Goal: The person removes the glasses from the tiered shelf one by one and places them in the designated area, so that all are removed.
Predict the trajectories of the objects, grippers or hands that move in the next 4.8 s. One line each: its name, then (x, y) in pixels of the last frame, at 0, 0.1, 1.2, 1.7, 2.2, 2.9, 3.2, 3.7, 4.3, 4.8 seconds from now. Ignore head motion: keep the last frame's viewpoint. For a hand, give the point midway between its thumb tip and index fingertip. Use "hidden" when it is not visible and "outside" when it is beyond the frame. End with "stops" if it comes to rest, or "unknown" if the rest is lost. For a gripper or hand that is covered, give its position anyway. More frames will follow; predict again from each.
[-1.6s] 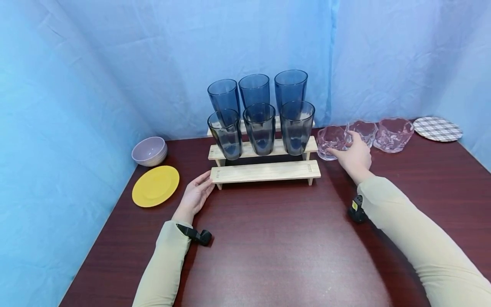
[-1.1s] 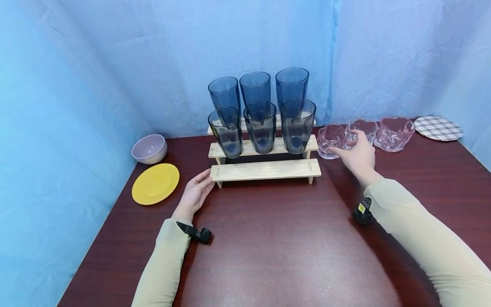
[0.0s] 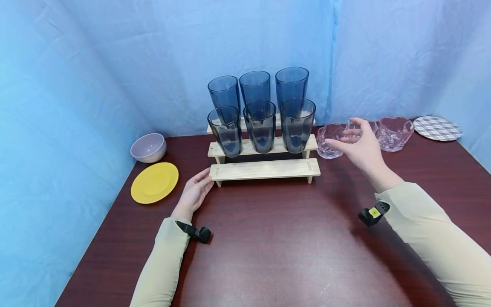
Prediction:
smoky grey tall glass: (298, 125) (298, 125) (298, 125) (298, 125) (297, 126) (297, 127) (298, 128) (301, 130) (310, 135) (327, 144)
right hand: (341, 128) (339, 127) (313, 112) (303, 113) (302, 115) (302, 117) (303, 118) (306, 121) (316, 126) (333, 138)

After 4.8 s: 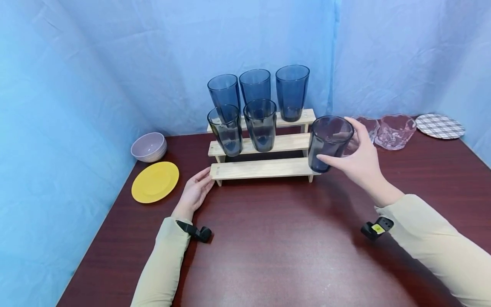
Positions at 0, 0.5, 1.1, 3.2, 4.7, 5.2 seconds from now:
smoky grey tall glass: (328, 143) (351, 151) (379, 152) (458, 145) hidden (465, 144)
right hand: (334, 137) (357, 144) (389, 146) (470, 141) unknown

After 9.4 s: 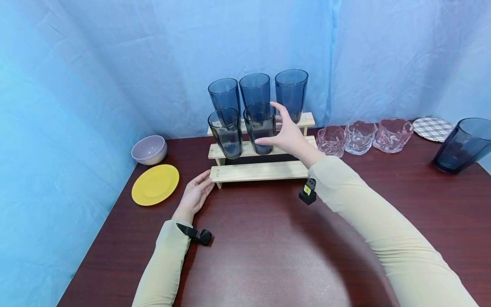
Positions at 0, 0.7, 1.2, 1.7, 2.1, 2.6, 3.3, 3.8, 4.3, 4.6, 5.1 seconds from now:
smoky grey tall glass: (260, 129) (260, 129) (261, 132) (264, 135) (274, 134) (288, 135) (311, 144) (335, 151) (366, 153) (387, 152) (408, 151)
right hand: (267, 121) (265, 122) (266, 125) (270, 129) (280, 129) (294, 131) (318, 142) (342, 146) (374, 147) (395, 144) (418, 143)

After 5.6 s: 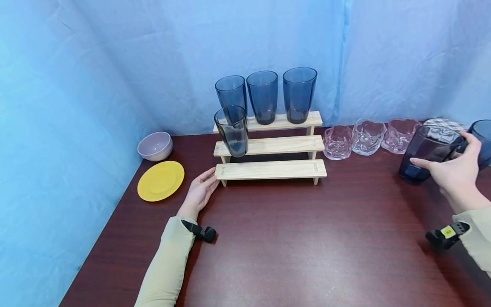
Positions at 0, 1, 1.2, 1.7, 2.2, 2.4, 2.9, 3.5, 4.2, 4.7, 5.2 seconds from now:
smoky grey tall glass: (428, 153) (434, 151) (434, 151) (437, 149) (438, 147) stops
right hand: (439, 142) (445, 144) (447, 145) (451, 144) (451, 143) (453, 143) (454, 144) (454, 152) (391, 148) (342, 138) (298, 126)

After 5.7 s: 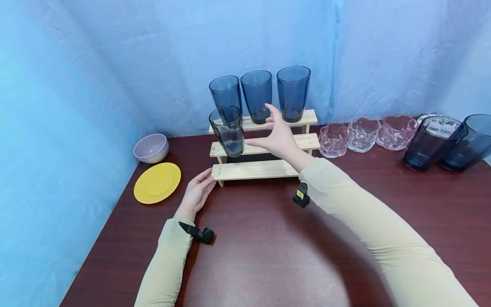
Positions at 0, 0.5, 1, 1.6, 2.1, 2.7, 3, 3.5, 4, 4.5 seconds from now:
smoky grey tall glass: (228, 131) (228, 131) (228, 131) (228, 131) (229, 134) (236, 136) (242, 135) (267, 136) (297, 138) (327, 143)
right hand: (260, 122) (242, 124) (234, 125) (235, 124) (235, 127) (244, 129) (250, 129) (276, 132) (306, 135) (335, 140)

